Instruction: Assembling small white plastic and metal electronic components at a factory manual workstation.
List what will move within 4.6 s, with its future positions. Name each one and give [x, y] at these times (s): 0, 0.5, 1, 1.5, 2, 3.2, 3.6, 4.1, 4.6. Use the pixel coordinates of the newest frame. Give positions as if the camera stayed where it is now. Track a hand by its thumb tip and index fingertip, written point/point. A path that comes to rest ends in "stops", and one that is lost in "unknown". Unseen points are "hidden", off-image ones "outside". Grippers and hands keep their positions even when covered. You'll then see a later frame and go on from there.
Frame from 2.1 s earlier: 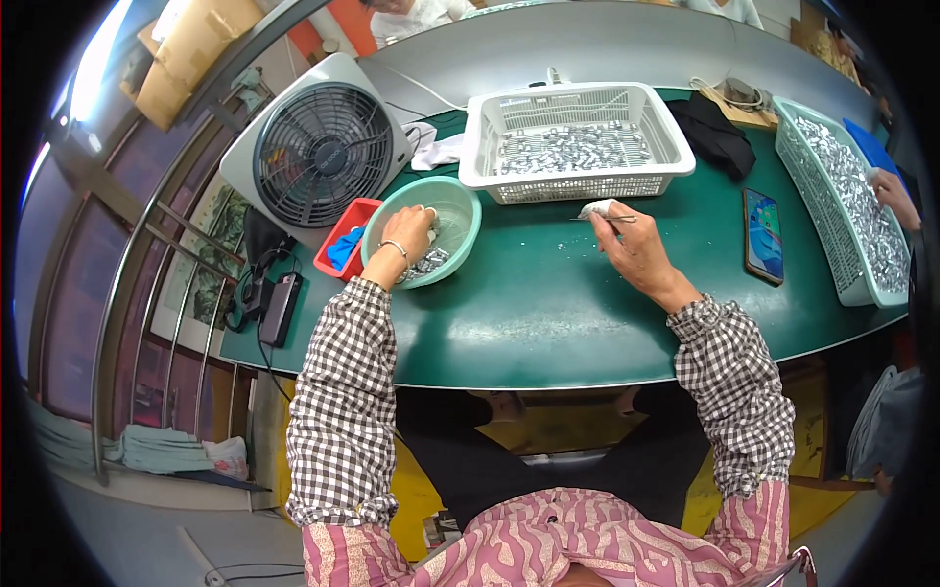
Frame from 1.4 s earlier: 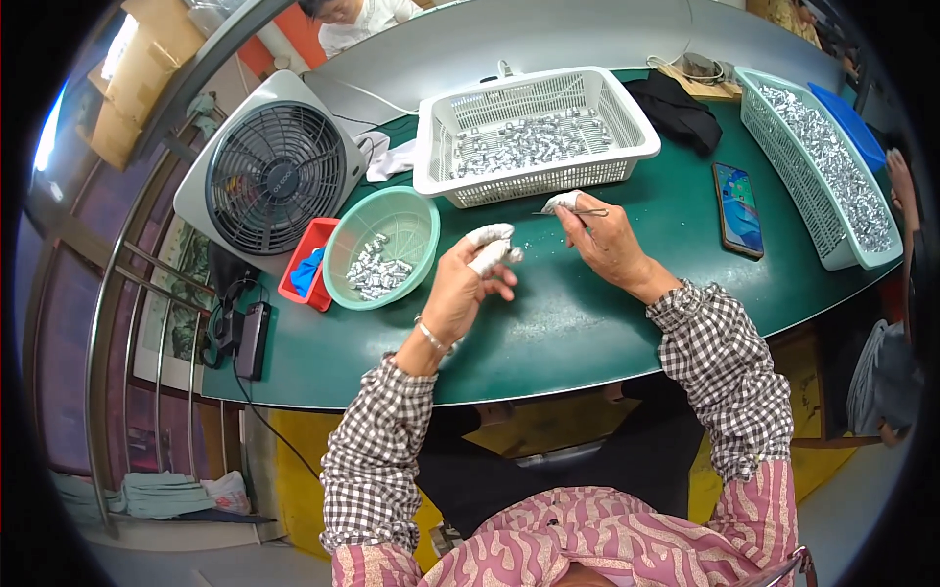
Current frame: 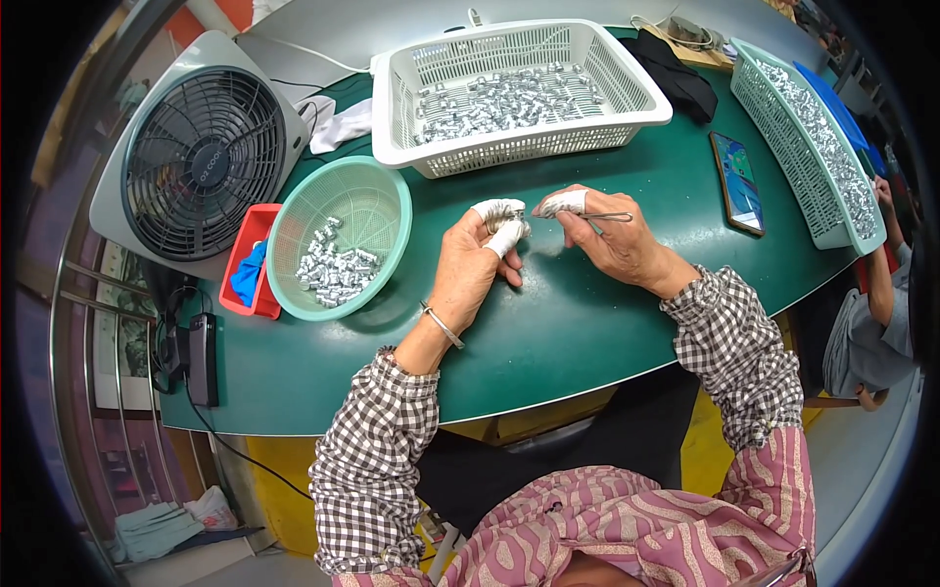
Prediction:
thin metal hand tool: [582, 216] [569, 242] [564, 237] [543, 253] [535, 236] [521, 251] [527, 245] [531, 249] [536, 248]
small silver metal part: [520, 217] [512, 217] [507, 216] [507, 216] [504, 217] [500, 220] [510, 218] [509, 219] [474, 207]
left hand: [520, 228]/[521, 214] [514, 228]/[507, 213] [495, 214]/[505, 208] [494, 211]/[521, 221] [492, 216]/[517, 226] [487, 212]/[516, 218] [489, 210]/[519, 215] [491, 210]/[518, 214] [463, 204]/[488, 199]
right hand: [562, 216]/[550, 210] [551, 233]/[543, 224] [546, 236]/[555, 237] [534, 247]/[551, 248] [512, 224]/[525, 243] [517, 259]/[535, 255] [519, 252]/[540, 256] [522, 248]/[543, 255] [528, 246]/[540, 246]

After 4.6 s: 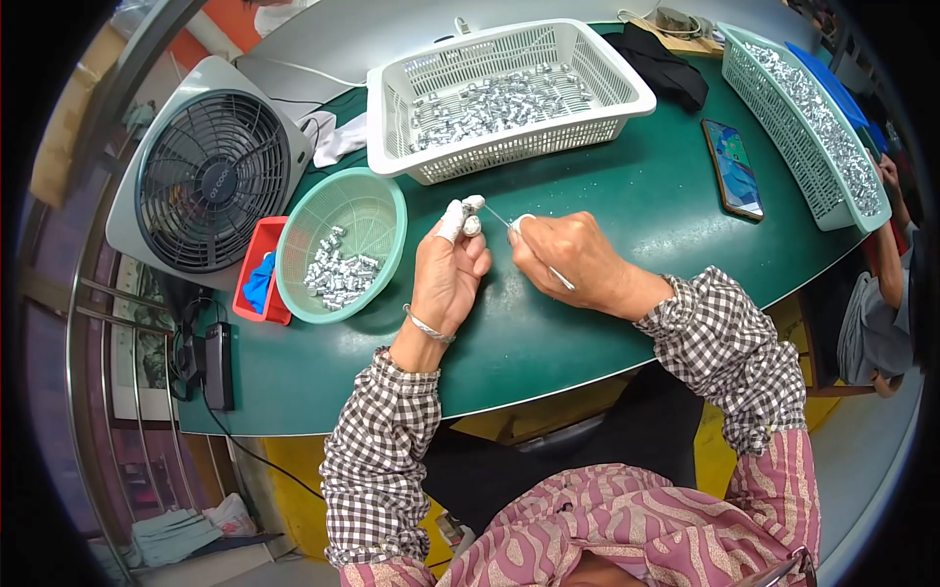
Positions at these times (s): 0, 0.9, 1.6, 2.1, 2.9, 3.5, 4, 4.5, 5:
thin metal hand tool: [527, 245] [543, 220] [540, 211] [542, 207] [555, 177] [558, 168] [559, 172] [564, 181] [559, 184]
small silver metal part: [467, 210] [478, 215] [498, 215] [502, 214] [466, 205] hidden hidden hidden hidden
left hand: [456, 208]/[481, 201] [464, 213]/[483, 208] [480, 217]/[494, 217] [486, 218]/[500, 218] [466, 210]/[476, 203] [501, 239]/[486, 230] [479, 143]/[466, 139] [348, 175]/[340, 163] [345, 218]/[331, 216]
right hand: [519, 244]/[531, 243] [517, 231]/[506, 222] [518, 222]/[514, 222] [523, 213]/[513, 213] [528, 193]/[520, 197] [537, 178]/[533, 185] [540, 179]/[539, 186] [543, 185]/[538, 187] [539, 189]/[535, 187]

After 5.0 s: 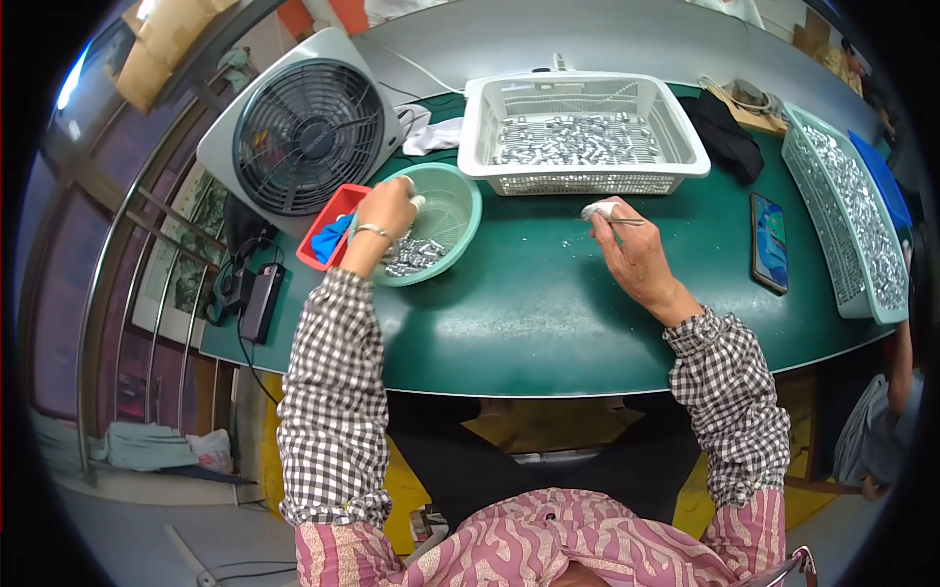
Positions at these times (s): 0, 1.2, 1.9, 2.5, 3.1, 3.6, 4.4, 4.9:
thin metal hand tool: [613, 220] [603, 242] [595, 253] [581, 265] [558, 276] [581, 236] [551, 264] [556, 266]
left hand: [421, 205]/[409, 200] [547, 242]/[559, 232] [545, 240]/[558, 233] [530, 226]/[555, 230] [535, 228]/[559, 240] stops
right hand: [595, 221]/[592, 219] [584, 241]/[579, 231] [579, 247]/[575, 238] [570, 265]/[582, 267] [562, 277]/[571, 280] [555, 225]/[549, 256] [546, 270]/[559, 269] [549, 266]/[563, 270]

